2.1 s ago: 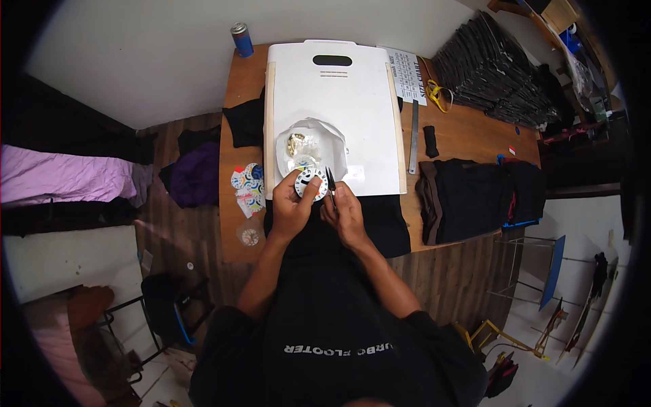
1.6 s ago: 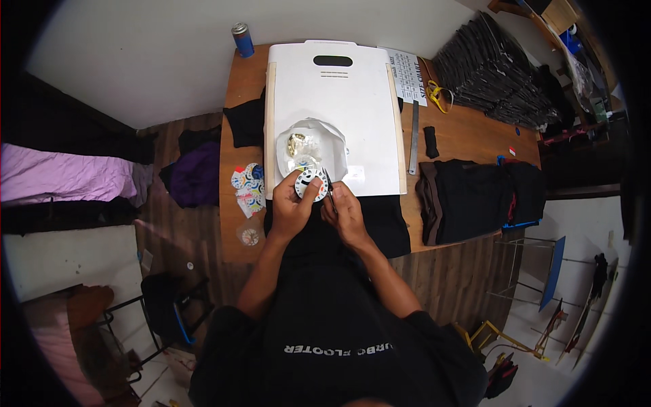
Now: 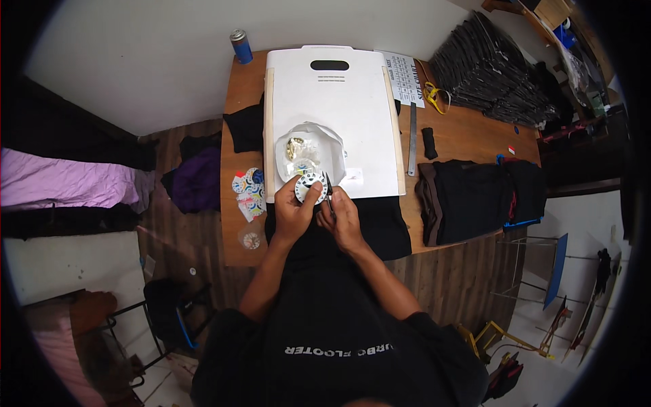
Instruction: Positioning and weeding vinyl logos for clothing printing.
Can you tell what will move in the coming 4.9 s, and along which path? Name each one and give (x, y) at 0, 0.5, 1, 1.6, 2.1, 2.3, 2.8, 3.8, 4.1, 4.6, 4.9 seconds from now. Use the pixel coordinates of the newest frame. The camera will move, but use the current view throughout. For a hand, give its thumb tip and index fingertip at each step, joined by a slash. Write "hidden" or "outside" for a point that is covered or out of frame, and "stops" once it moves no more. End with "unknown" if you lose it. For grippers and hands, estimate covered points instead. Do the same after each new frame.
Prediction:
round printed logo stickers: (311, 188) (311, 189) (309, 189) (310, 188) (311, 188) (311, 188) (307, 184) (350, 222) (343, 220) (325, 203) (333, 205)
small black scissors: (330, 193) (330, 193) (328, 194) (329, 193) (331, 189) (331, 192) (327, 183) (371, 226) (369, 224) (354, 210) (358, 214)
left hand: (314, 181)/(314, 184) (314, 180)/(315, 183) (312, 182)/(312, 186) (313, 180)/(314, 185) (313, 179)/(315, 183) (314, 180)/(315, 184) (311, 175)/(312, 178) (352, 218)/(352, 214) (344, 214)/(345, 211) (328, 197)/(331, 201) (336, 200)/(338, 206)
right hand: (332, 191)/(315, 197) (331, 189)/(319, 200) (330, 190)/(318, 200) (330, 188)/(318, 198) (333, 186)/(321, 197) (332, 186)/(319, 197) (328, 180)/(317, 189) (357, 225)/(354, 223) (361, 224)/(351, 224) (361, 210)/(336, 220) (363, 214)/(340, 227)

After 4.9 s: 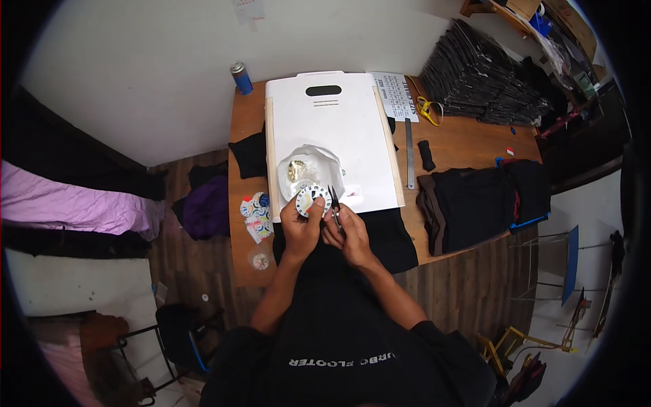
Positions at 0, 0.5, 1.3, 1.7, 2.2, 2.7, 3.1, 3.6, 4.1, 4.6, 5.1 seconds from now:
round printed logo stickers: (313, 200) (313, 202) (315, 199) (312, 199) (310, 197) (310, 194) (306, 189) (303, 184) (302, 186) (304, 190) (307, 190)
small black scissors: (336, 208) (334, 209) (336, 205) (332, 206) (330, 202) (330, 199) (326, 193) (322, 187) (322, 191) (322, 192) (329, 189)
left hand: (315, 196)/(318, 201) (316, 197)/(317, 202) (317, 193)/(318, 198) (313, 194)/(315, 200) (311, 191)/(314, 195) (312, 189)/(313, 192) (307, 184)/(310, 186) (305, 180)/(307, 182) (305, 183)/(307, 184) (306, 187)/(309, 187) (307, 183)/(310, 182)
right hand: (340, 207)/(322, 220) (337, 208)/(320, 221) (339, 204)/(323, 217) (335, 204)/(321, 219) (333, 201)/(321, 215) (333, 196)/(319, 211) (328, 191)/(317, 206) (324, 182)/(312, 198) (323, 187)/(313, 203) (325, 188)/(316, 204) (313, 193)/(313, 194)

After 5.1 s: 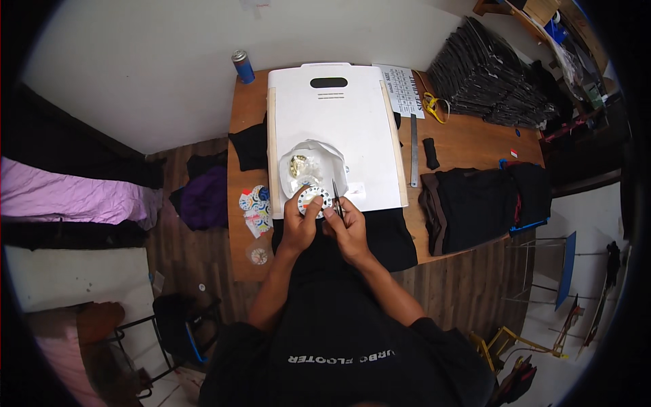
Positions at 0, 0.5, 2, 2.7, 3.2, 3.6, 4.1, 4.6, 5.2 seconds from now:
right hand: (322, 206)/(322, 206) (335, 207)/(319, 220) (335, 203)/(322, 217) (333, 204)/(325, 212) (326, 207)/(319, 212) (335, 206)/(320, 219) stops

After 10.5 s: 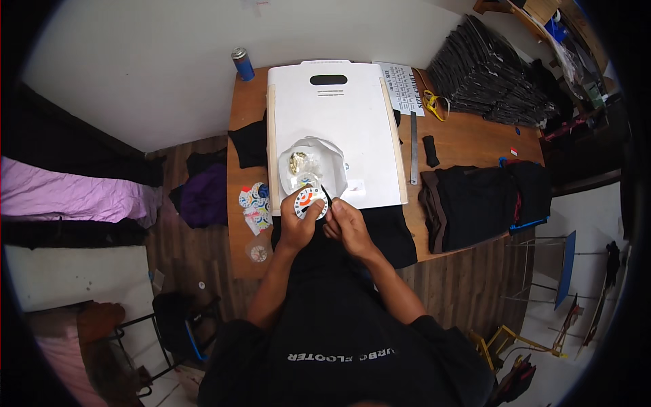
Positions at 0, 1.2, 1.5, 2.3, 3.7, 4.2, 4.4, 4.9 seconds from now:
round printed logo stickers: (310, 202) (315, 204) (315, 203) (313, 202) (324, 211) (366, 227) (387, 212) (454, 180)
small black scissors: (331, 203) (336, 208) (335, 207) (333, 208) (351, 212) (395, 237) (419, 222) (478, 182)
left hand: (316, 198)/(315, 192) (318, 195)/(320, 198) (318, 194)/(319, 197) (316, 194)/(317, 196) (326, 204)/(327, 203) (370, 220)/(366, 221) (393, 203)/(389, 206) (458, 171)/(451, 175)
right hand: (332, 200)/(323, 217) (336, 206)/(323, 218) (335, 205)/(322, 218) (336, 203)/(320, 218) (354, 210)/(340, 224) (397, 231)/(384, 242) (420, 218)/(408, 229) (481, 183)/(468, 187)

